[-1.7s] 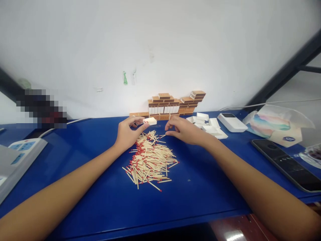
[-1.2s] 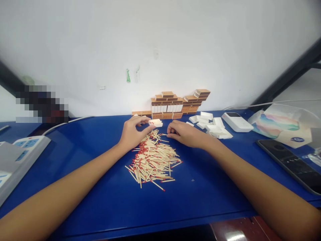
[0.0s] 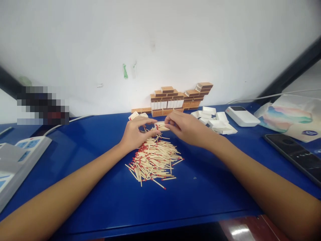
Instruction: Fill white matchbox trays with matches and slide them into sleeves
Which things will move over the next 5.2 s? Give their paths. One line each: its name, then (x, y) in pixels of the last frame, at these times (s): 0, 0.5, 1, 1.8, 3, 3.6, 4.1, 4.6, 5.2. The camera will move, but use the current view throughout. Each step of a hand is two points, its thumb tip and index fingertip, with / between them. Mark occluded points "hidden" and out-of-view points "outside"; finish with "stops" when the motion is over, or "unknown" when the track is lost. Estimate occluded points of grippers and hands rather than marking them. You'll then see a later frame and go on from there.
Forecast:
white matchbox tray with matches: (162, 126) (156, 121) (162, 126) (165, 129) (157, 119) (156, 118) (155, 119) (161, 123) (162, 127)
red-tipped wooden match: hidden (163, 138) (162, 122) (164, 127) hidden hidden hidden hidden hidden
red-tipped wooden match: hidden hidden hidden hidden hidden hidden (159, 134) (161, 121) (162, 127)
left hand: (161, 131)/(158, 122) (155, 125)/(152, 117) (161, 133)/(159, 122) (161, 134)/(160, 124) (157, 126)/(154, 118) (156, 125)/(154, 118) (154, 123)/(151, 116) (158, 130)/(156, 121) (161, 133)/(159, 124)
right hand: (168, 125)/(168, 126) (166, 136)/(169, 138) (167, 121)/(170, 122) (166, 125)/(167, 126) (165, 128)/(165, 130) (161, 133)/(162, 133) (162, 133)/(165, 135) (166, 122)/(168, 123) (166, 127)/(165, 129)

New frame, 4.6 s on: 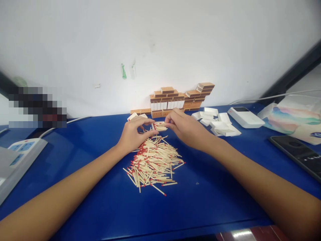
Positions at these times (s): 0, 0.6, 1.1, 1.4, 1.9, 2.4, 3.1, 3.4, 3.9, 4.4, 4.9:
white matchbox tray with matches: (161, 126) (161, 130) (156, 123) (157, 123) (156, 123) (157, 124) (154, 120) (154, 122) (155, 123) (156, 124) (157, 126)
red-tipped wooden match: (161, 123) (161, 130) hidden hidden hidden hidden hidden hidden hidden hidden hidden
left hand: (158, 133)/(156, 123) (160, 137)/(158, 127) (155, 127)/(152, 120) (155, 127)/(152, 121) (156, 128)/(153, 122) (156, 128)/(153, 122) (152, 124)/(150, 118) (153, 125)/(150, 119) (154, 126)/(151, 121) (154, 127)/(151, 121) (155, 129)/(153, 124)
right hand: (166, 124)/(168, 126) (166, 130)/(165, 132) (161, 138)/(158, 139) (158, 141)/(153, 142) (159, 139)/(159, 141) (161, 137)/(161, 139) (163, 136)/(157, 136) (168, 133)/(161, 136) (166, 138)/(162, 139) (160, 140)/(168, 142) (161, 139)/(168, 142)

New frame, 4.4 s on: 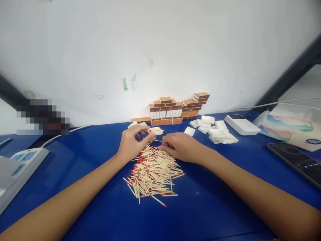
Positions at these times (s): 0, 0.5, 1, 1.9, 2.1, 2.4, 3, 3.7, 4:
left hand: (154, 134)/(151, 129) (155, 136)/(153, 131) (159, 141)/(156, 138) (158, 141)/(156, 138) (157, 138)/(155, 135) (155, 136)/(153, 133) stops

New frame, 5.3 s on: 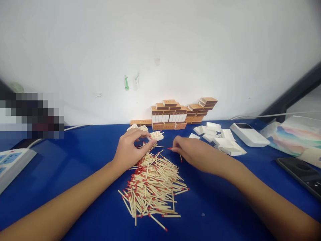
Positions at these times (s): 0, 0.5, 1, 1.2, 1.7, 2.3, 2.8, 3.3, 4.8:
white matchbox tray with matches: (156, 136) (163, 142) (162, 139) (163, 141) (161, 139) (162, 139) stops
small bunch of red-tipped matches: (171, 149) (163, 140) hidden hidden hidden hidden hidden hidden hidden
left hand: (155, 140)/(152, 138) (161, 150)/(157, 130) (159, 146)/(154, 130) (160, 147)/(156, 132) (158, 145)/(156, 136) (158, 145)/(157, 134) (159, 146)/(158, 132) (158, 143)/(155, 130) (159, 146)/(157, 135)
right hand: (174, 149)/(177, 153) (168, 140)/(169, 142) (173, 135)/(170, 134) (174, 136)/(164, 131) (171, 140)/(167, 139) (173, 134)/(167, 135) (172, 137)/(166, 138) (173, 143)/(174, 141) (169, 140)/(168, 141)

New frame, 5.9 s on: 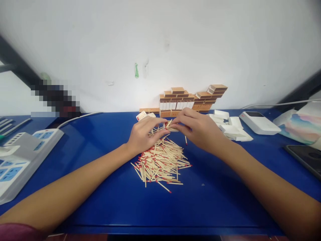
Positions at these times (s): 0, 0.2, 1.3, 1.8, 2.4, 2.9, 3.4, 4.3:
white matchbox tray with matches: (172, 127) (169, 125) (170, 121) (167, 121) (168, 122) (163, 121) (165, 123) (163, 121)
left hand: (168, 132)/(167, 122) (169, 132)/(167, 122) (166, 129)/(165, 117) (163, 124)/(160, 116) (164, 125)/(161, 119) (159, 122)/(158, 118) (163, 126)/(162, 122) (161, 124)/(157, 124)
right hand: (173, 126)/(171, 127) (172, 125)/(174, 126) (176, 120)/(173, 122) (172, 125)/(169, 122) (174, 119)/(173, 119) (172, 120)/(170, 119) (171, 124)/(170, 126) (180, 122)/(186, 126)

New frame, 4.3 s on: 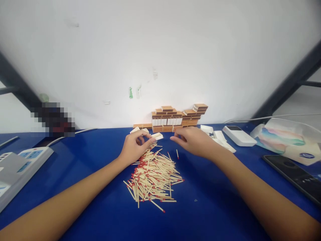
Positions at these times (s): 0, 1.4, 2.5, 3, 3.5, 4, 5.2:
white matchbox tray with matches: (156, 137) (155, 136) (160, 139) (156, 136) (156, 137) (157, 137) (162, 146)
red-tipped wooden match: hidden (156, 150) (161, 137) hidden hidden hidden hidden
left hand: (154, 139)/(151, 139) (154, 141)/(152, 139) (156, 144)/(156, 135) (153, 139)/(151, 134) (152, 139)/(152, 137) (153, 139)/(152, 138) (159, 148)/(158, 138)
right hand: (172, 138)/(178, 141) (161, 150)/(161, 150) (167, 139)/(169, 143) (161, 150)/(162, 150) (161, 157)/(164, 157) (163, 157)/(167, 156) (164, 146)/(165, 147)

